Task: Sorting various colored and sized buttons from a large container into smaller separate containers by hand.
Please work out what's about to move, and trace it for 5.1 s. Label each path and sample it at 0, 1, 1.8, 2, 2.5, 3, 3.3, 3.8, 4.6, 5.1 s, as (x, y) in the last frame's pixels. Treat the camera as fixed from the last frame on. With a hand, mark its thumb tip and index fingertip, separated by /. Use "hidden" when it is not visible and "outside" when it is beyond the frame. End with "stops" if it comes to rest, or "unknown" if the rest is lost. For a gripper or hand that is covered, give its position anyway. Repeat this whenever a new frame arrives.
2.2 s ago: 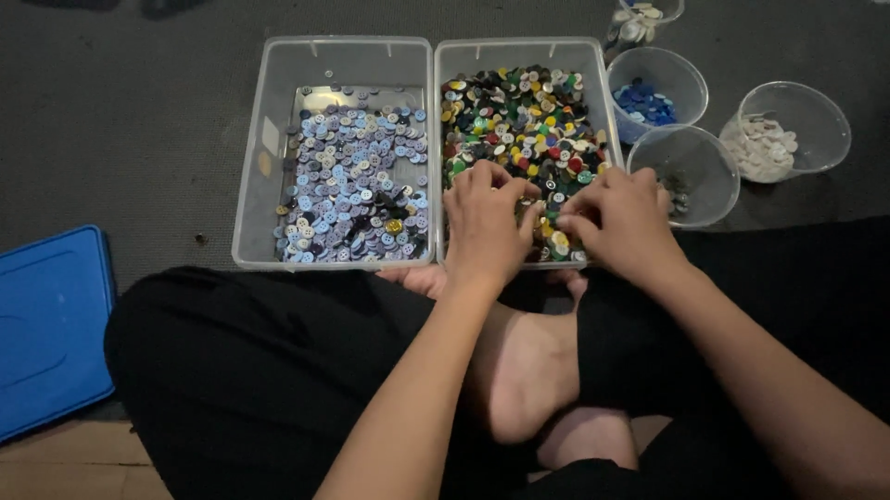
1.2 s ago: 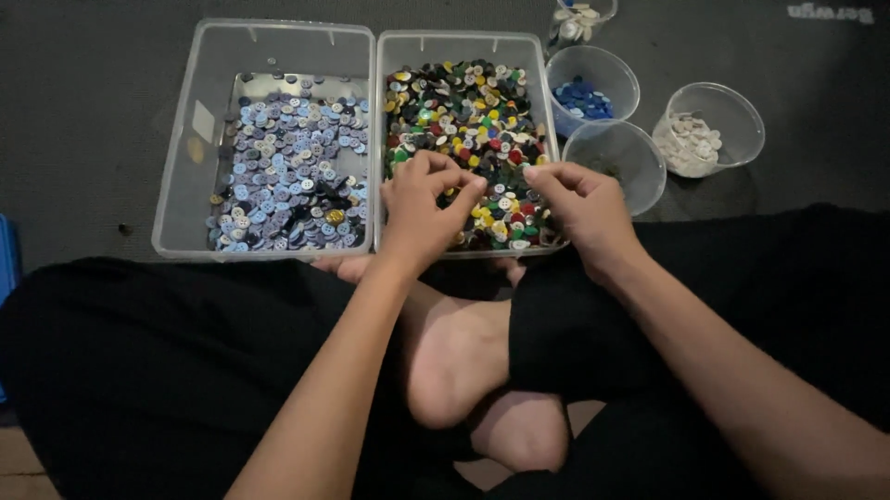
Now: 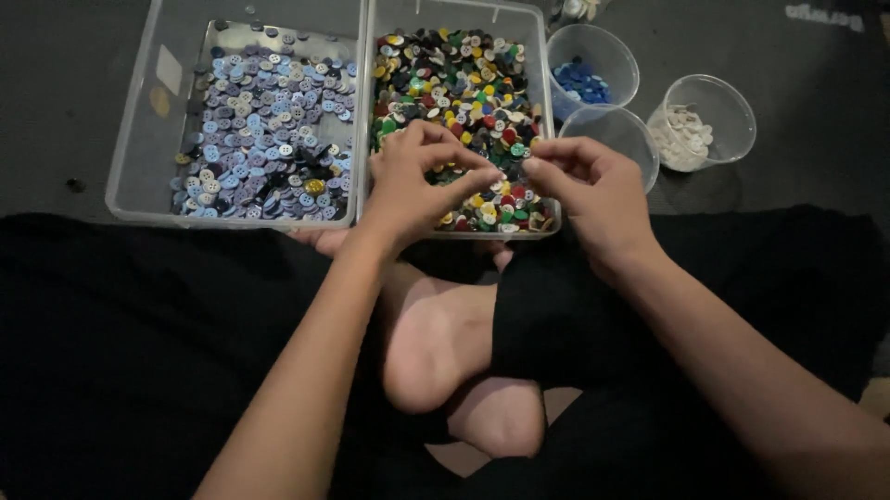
left hand: (497, 175)/(484, 171) (481, 174)/(479, 169) (482, 159)/(487, 174) (486, 161)/(485, 172) (488, 165)/(486, 172) (490, 179)/(482, 167) (491, 179)/(484, 169) (487, 186)/(484, 179) (486, 177)/(487, 170) (477, 158)/(480, 157)
right hand: (529, 168)/(538, 150) (627, 155)/(647, 131) (489, 180)/(487, 147) (487, 178)/(487, 145) (494, 179)/(492, 157) (494, 189)/(488, 175) (497, 184)/(491, 174) (502, 190)/(490, 183) (494, 186)/(493, 169) (556, 150)/(560, 147)

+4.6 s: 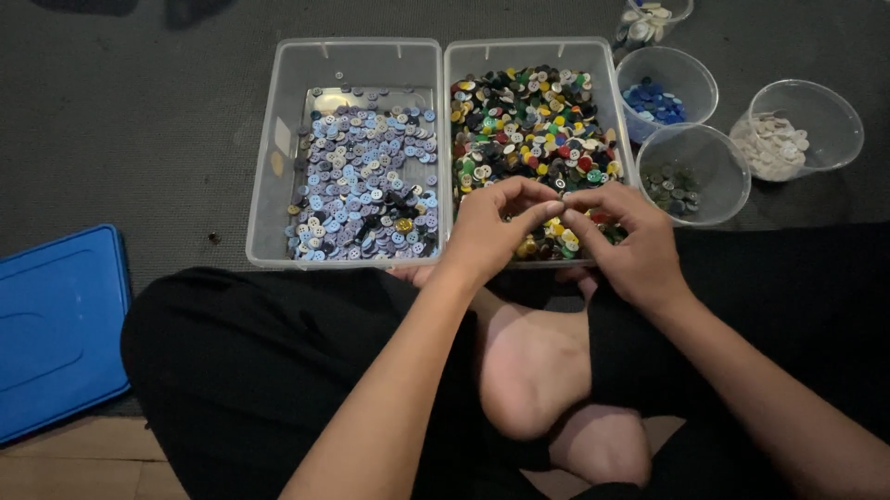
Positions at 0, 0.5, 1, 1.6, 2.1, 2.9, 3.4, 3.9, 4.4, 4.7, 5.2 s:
small gray button: hidden hidden hidden hidden hidden hidden hidden hidden (508, 176) (555, 143) hidden
left hand: (555, 208)/(554, 201) (545, 191)/(547, 189) (551, 203)/(557, 194) (490, 210)/(467, 145) (503, 196)/(495, 152) (502, 204)/(501, 159) (508, 189)/(502, 158) (508, 187)/(500, 164) (505, 193)/(504, 174) (503, 195)/(497, 166) (491, 196)/(476, 154)
right hand: (563, 217)/(562, 201) (624, 179)/(628, 175) (608, 185)/(612, 192) (571, 216)/(576, 185) (572, 170)/(560, 148) (549, 195)/(549, 181) (548, 160)/(536, 156) (528, 156)/(526, 152) (516, 179)/(517, 173) (559, 153)/(561, 151) (675, 162)/(682, 150)

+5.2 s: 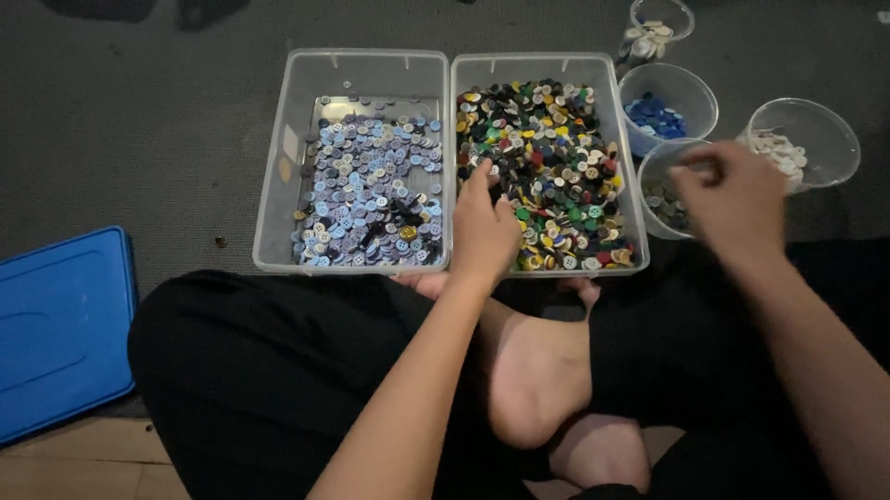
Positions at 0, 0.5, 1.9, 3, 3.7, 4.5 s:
left hand: (501, 205)/(487, 163) (496, 215)/(510, 162) (519, 219)/(504, 192) (521, 213)/(519, 186) (548, 220)/(545, 210) (541, 210)/(549, 198)
right hand: (683, 175)/(690, 163) (549, 235)/(537, 207) (581, 238)/(590, 235) (576, 214)/(562, 202) (562, 221)/(562, 207) (550, 221)/(556, 195)

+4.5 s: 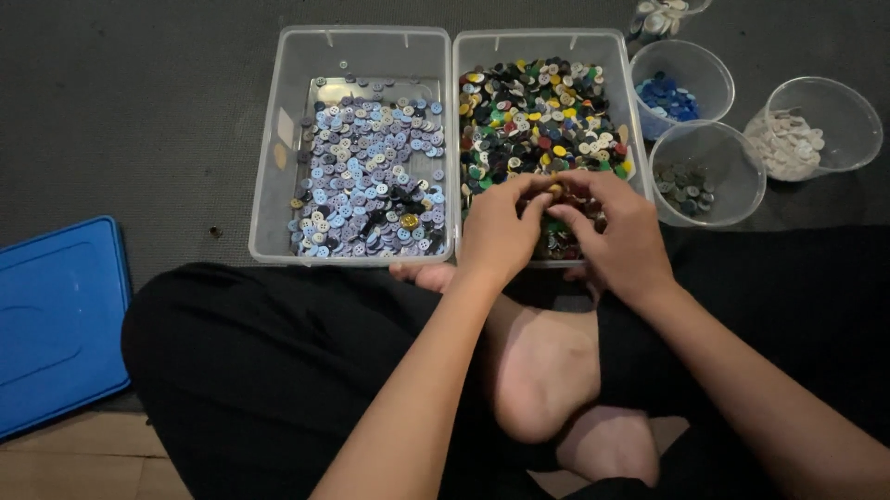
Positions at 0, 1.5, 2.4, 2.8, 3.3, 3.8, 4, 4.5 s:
tan button: (555, 189) (560, 187) (554, 186) (576, 183) hidden hidden hidden hidden
left hand: (541, 197)/(549, 184) (548, 191)/(548, 195) (547, 202)/(546, 195) (541, 197)/(543, 193) (504, 192)/(506, 152) (515, 200)/(518, 177) (527, 186)/(519, 174) (519, 164)/(519, 162)
right hand: (551, 208)/(557, 181) (570, 187)/(570, 192) (560, 201)/(569, 199) (573, 191)/(580, 190) (603, 187)/(601, 159) (553, 179)/(555, 157) (551, 177)/(553, 168) (698, 148)/(687, 156)

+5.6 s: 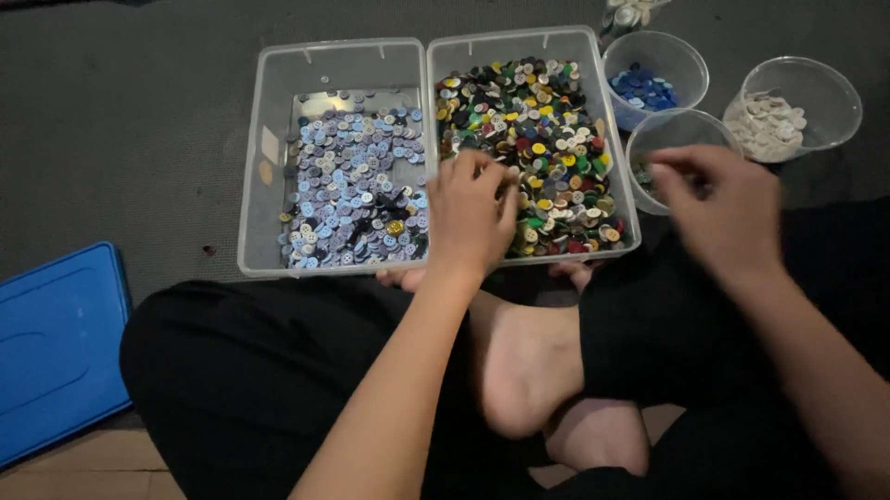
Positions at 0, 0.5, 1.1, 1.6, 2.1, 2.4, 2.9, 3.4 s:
small dark button: hidden hidden hidden hidden hidden hidden (526, 174) (553, 154)
left hand: (511, 194)/(508, 181) (535, 227)/(526, 214) (532, 194)/(519, 201) (514, 202)/(514, 180) (520, 199)/(515, 184) (520, 199)/(512, 190) (520, 203)/(505, 206) (499, 171)/(507, 159)
right hand: (662, 178)/(654, 158) (558, 198)/(559, 184) (568, 195)/(572, 180) (637, 159)/(648, 133) (569, 187)/(581, 184) (590, 175)/(599, 167) (536, 183)/(539, 172) (553, 169)/(554, 153)

